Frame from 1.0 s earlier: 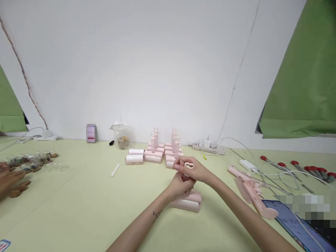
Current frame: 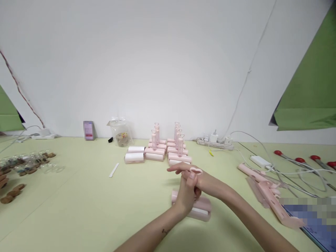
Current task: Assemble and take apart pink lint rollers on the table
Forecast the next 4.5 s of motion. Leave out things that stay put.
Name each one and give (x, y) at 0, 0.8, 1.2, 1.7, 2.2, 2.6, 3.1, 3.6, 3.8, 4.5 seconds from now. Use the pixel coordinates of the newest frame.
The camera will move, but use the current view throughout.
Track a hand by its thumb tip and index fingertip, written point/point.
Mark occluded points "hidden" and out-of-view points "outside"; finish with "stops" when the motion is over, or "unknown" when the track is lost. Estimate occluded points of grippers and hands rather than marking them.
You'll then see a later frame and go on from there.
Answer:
assembled pink lint roller: (194, 204) (163, 177) (154, 162) stops
white adhesive roll: (134, 157) (137, 155) (134, 158) (167, 183) (192, 193) (203, 182) (209, 184) (199, 204) (191, 216) (191, 211)
translucent pink roller cover: (134, 160) (137, 159) (135, 163) (166, 189) (190, 191) (182, 175) (181, 185) stops
round pink end cap: hidden hidden hidden hidden (207, 218) (186, 211) (186, 211) (172, 188) (172, 191) (173, 194)
round pink end cap: hidden hidden hidden hidden hidden (196, 185) (199, 189) (193, 212) (188, 226) hidden
left hand: (194, 171)/(198, 177) (147, 159)/(141, 151) (134, 165)/(128, 156) (161, 171)/(159, 172) (190, 171)/(180, 183) (173, 163)/(172, 170) (190, 221)/(189, 198) (172, 176)/(175, 182) (172, 176)/(179, 182) (183, 191)/(186, 188)

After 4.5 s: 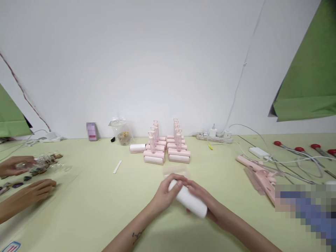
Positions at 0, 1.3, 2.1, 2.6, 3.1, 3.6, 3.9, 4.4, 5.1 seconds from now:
white adhesive roll: (188, 198) (184, 182) (183, 199) (174, 189) (170, 185) (169, 184) (172, 187) (178, 190) (181, 202)
round pink end cap: (171, 184) (169, 187) (180, 219) (174, 209) (171, 203) hidden hidden hidden hidden
pink roller frame: hidden hidden hidden (258, 177) (215, 173) (182, 180) (182, 182) (185, 198) (184, 215)
round pink end cap: hidden (201, 178) (186, 178) (175, 170) (169, 167) hidden hidden hidden hidden
left hand: (180, 180)/(183, 178) (172, 182)/(175, 176) (185, 182)/(185, 175) (175, 173)/(178, 172) (168, 170)/(171, 168) (164, 171)/(162, 167) (170, 175)/(166, 169) (192, 203)/(180, 170) (185, 227)/(190, 200)
right hand: (189, 186)/(181, 178) (185, 192)/(198, 163) (191, 209)/(193, 165) (261, 187)/(269, 194) (211, 179)/(212, 170) (182, 183)/(178, 181) (184, 186)/(180, 183) (192, 181)/(187, 175) (199, 202)/(198, 206)

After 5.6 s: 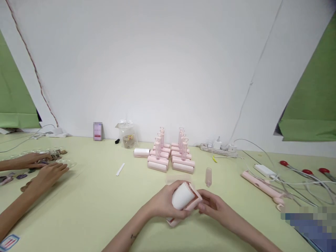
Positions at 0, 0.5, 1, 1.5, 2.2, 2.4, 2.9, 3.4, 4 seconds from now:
white adhesive roll: (182, 197) (198, 192) (188, 190) (189, 191) (188, 201) (188, 202) (188, 201) (188, 202) (188, 204)
translucent pink roller cover: (180, 179) (178, 185) (188, 200) (189, 202) (187, 207) (187, 208) stops
pink roller frame: (188, 209) (207, 191) (188, 182) (188, 181) (188, 191) (188, 192) stops
translucent pink handle: (208, 176) (208, 176) (208, 176) (208, 176) (208, 176) (212, 179) (182, 187) (184, 188) (185, 188)
left hand: (188, 215)/(192, 185) (184, 200)/(172, 165) (178, 206)/(177, 185) (178, 207)/(178, 184) (177, 207)/(180, 187) (177, 207)/(180, 188) (178, 207)/(179, 183) (178, 207)/(178, 184) (180, 213)/(177, 190)
right hand: (197, 202)/(188, 197) (204, 179)/(197, 173) (178, 181)/(174, 179) (180, 181)/(174, 177) (202, 162)/(202, 163) (206, 165)/(207, 163) (189, 175)/(185, 165) (190, 180)/(187, 176) (186, 178)/(187, 173)

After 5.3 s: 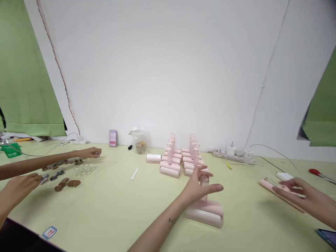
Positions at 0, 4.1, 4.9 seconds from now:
white adhesive roll: (204, 217) (197, 178) (197, 178)
translucent pink roller cover: (204, 221) (197, 182) (197, 182)
pink roller frame: (206, 207) (196, 173) (196, 173)
translucent pink handle: (204, 189) (197, 163) (197, 163)
white adhesive roll: (154, 157) (153, 158) (222, 208)
translucent pink roller cover: (154, 161) (155, 161) (225, 203)
left hand: (220, 186)/(208, 169) (153, 160)/(147, 158) (217, 184)/(211, 194)
right hand: (270, 185)/(280, 191) (212, 205)/(206, 199) (222, 192)/(204, 199)

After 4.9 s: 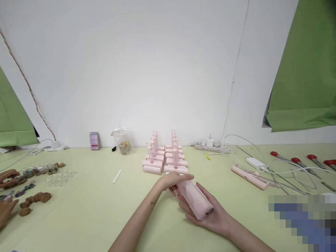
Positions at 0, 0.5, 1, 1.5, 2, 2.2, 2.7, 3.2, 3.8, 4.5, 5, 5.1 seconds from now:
white adhesive roll: (196, 200) (204, 194) (208, 204) (201, 212) (185, 186) (190, 190) (191, 197) (195, 201) (174, 192) (170, 190) (179, 194) (179, 197)
translucent pink roller cover: (193, 197) (170, 185) (166, 199) stops
round pink end cap: hidden hidden (189, 185) (186, 185) (170, 176) (177, 183) (186, 197) (191, 217) (174, 211) (173, 208) hidden hidden
round pink end cap: hidden (201, 204) (201, 212) (196, 223) (198, 205) (204, 199) (202, 192) (199, 183) (174, 172) hidden hidden hidden
pink roller frame: (249, 177) (249, 177) (249, 177) (249, 177) (249, 177) (249, 177) (249, 177) (249, 177) (245, 176) (173, 195) (182, 195) (183, 197)
left hand: (193, 177)/(189, 187) (162, 177)/(164, 177) (183, 180)/(190, 179) (183, 186)/(189, 180) (175, 180)/(175, 168) (181, 189)/(180, 173) (191, 208)/(190, 191) (181, 183)/(185, 179) (169, 175)/(175, 172) (164, 174)/(166, 169) (185, 188)/(174, 173) (186, 188)/(175, 173)
right hand: (198, 184)/(183, 193) (200, 181)/(191, 183) (205, 185)/(191, 192) (192, 192)/(187, 210) (201, 181)/(192, 184) (205, 179)/(197, 178) (204, 184)/(196, 174) (191, 221)/(194, 172) (241, 173)/(241, 174) (179, 184)/(178, 188) (187, 182)/(186, 191) (188, 182)/(187, 191)

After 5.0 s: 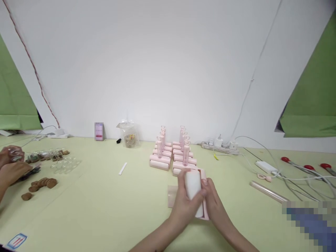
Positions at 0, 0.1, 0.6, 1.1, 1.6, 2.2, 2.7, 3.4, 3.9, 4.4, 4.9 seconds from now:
white adhesive roll: (194, 193) (195, 195) (193, 196) (187, 189) (191, 204) (181, 184) (195, 199) (196, 215) stops
translucent pink roller cover: (174, 196) (174, 196) (174, 196) (174, 196) (174, 196) (174, 196) (193, 209) (196, 219) stops
pink roller frame: (204, 194) (205, 196) (206, 199) (196, 204) (197, 218) (195, 187) (196, 190) (196, 205) stops
translucent pink handle: (269, 193) (269, 193) (269, 193) (269, 193) (269, 193) (269, 193) (269, 193) (264, 192) (203, 193) (202, 197) (199, 192)
left hand: (203, 186)/(188, 170) (204, 187)/(190, 171) (201, 185)/(187, 170) (198, 216)/(192, 173) (200, 236)/(203, 199) (195, 188)/(182, 160) (184, 213)/(178, 184) (187, 217)/(191, 199) (188, 218)/(184, 196) (188, 218)/(184, 197) (191, 219)/(182, 203)
right hand: (203, 181)/(200, 189) (204, 181)/(202, 190) (205, 184)/(200, 187) (205, 193)/(202, 191) (212, 214)/(207, 213) (202, 192)/(194, 182) (201, 190)/(191, 186) (256, 185)/(259, 189) (205, 188)/(203, 186) (208, 196)/(205, 199) (198, 193)/(194, 187)

